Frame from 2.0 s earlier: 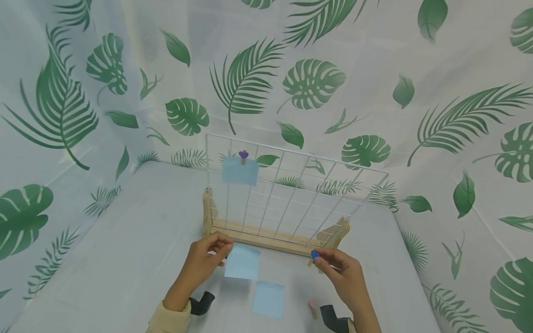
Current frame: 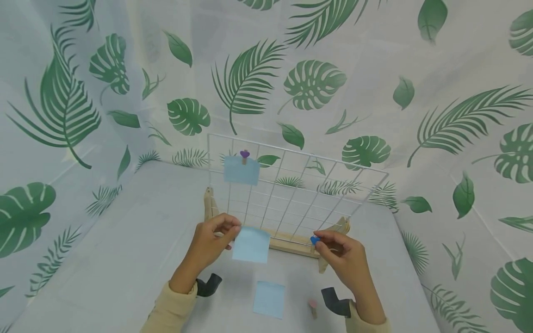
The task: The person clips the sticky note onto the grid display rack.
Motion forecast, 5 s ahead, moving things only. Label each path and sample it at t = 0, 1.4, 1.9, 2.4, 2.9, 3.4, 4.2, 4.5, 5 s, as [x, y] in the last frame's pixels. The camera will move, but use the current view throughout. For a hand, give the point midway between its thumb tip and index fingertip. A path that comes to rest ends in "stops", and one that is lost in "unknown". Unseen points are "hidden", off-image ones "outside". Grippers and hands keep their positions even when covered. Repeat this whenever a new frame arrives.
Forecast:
light blue sticky note: [252, 245] [261, 230] [264, 224] [268, 220] [271, 216] [274, 214] [278, 205] [281, 203] [282, 200]
blue heart clothespin: [314, 242] [313, 226] [313, 220] [312, 215] [312, 214] [312, 211] [310, 203] [313, 200] [315, 198]
left hand: [250, 227] [258, 212] [262, 206] [265, 203] [269, 200] [272, 196] [276, 188] [278, 185] [279, 183]
right hand: [323, 241] [323, 224] [323, 218] [323, 214] [323, 211] [324, 209] [324, 202] [326, 198] [328, 197]

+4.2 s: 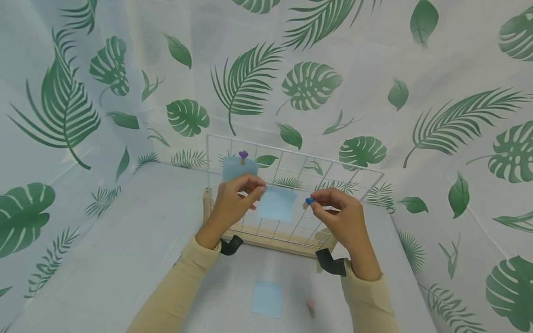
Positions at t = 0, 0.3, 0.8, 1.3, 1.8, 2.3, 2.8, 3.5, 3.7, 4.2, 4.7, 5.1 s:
light blue sticky note: [277, 204] [279, 202] [280, 199] [282, 195] [283, 189] [285, 187] [286, 186] stops
blue heart clothespin: [307, 203] [310, 199] [312, 198] [310, 193] [308, 189] [305, 181] [298, 169] [290, 165] stops
left hand: [274, 188] [276, 185] [277, 183] [278, 179] [279, 174] [282, 172] [284, 170] [282, 172] [276, 179] [269, 201] [274, 217] [274, 226]
right hand: [321, 202] [323, 198] [325, 196] [323, 191] [322, 187] [319, 179] [313, 168] [312, 167] [315, 175] [316, 202] [317, 222] [319, 232]

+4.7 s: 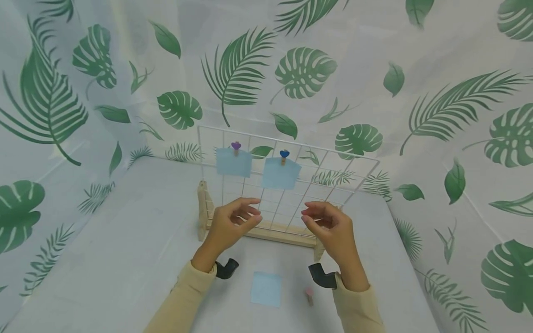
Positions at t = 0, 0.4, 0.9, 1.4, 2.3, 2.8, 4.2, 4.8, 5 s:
pink heart clothespin: [309, 296] [309, 296] [309, 296] [309, 296] [309, 296] [309, 296] [311, 297] [315, 289] [319, 287]
left hand: [269, 209] [270, 219] [268, 229] [267, 239] [267, 257] [268, 265] [266, 274] stops
right hand: [313, 213] [314, 223] [316, 237] [316, 249] [314, 267] [317, 279] [316, 291] [321, 284] [325, 281]

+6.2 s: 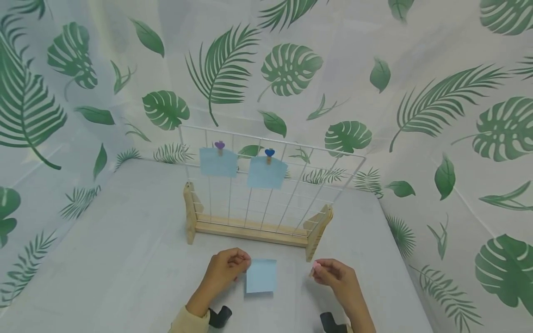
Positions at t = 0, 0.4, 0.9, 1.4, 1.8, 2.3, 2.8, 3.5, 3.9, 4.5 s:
light blue sticky note: [261, 276] [263, 272] [264, 266] [266, 263] [268, 260] [269, 260] [273, 255] [274, 247] [276, 244] [280, 238]
pink heart clothespin: [316, 268] [316, 265] [319, 260] [322, 256] [320, 251] [321, 250] [322, 247] [322, 241] [324, 240] [325, 234]
left hand: [259, 261] [262, 257] [262, 250] [266, 245] [267, 242] [269, 242] [271, 236] [274, 229] [274, 225] [278, 219]
right hand: [323, 264] [323, 260] [327, 254] [330, 250] [328, 247] [329, 246] [330, 243] [330, 238] [331, 236] [334, 231]

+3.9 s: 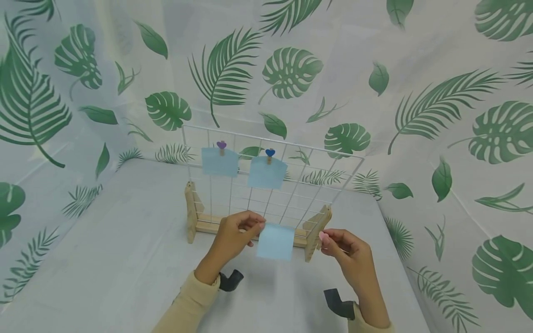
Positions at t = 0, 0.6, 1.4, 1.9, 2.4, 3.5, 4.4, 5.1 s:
light blue sticky note: [276, 242] [280, 236] [285, 231] [288, 227] [293, 226] [299, 214] [304, 205] [307, 199]
pink heart clothespin: [322, 239] [324, 233] [323, 228] [325, 226] [326, 220] [330, 211] [331, 205] [332, 198]
left hand: [274, 224] [278, 218] [283, 212] [287, 210] [292, 208] [297, 197] [302, 188] [304, 181]
right hand: [330, 235] [332, 230] [331, 225] [332, 224] [334, 218] [339, 210] [342, 203] [343, 197]

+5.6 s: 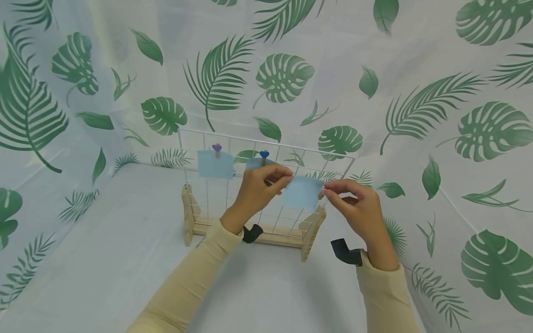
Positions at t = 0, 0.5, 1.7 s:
light blue sticky note: [302, 193] [304, 190] [306, 183]
pink heart clothespin: [323, 192] [324, 188] [323, 166]
right hand: [334, 190] [334, 185] [337, 164]

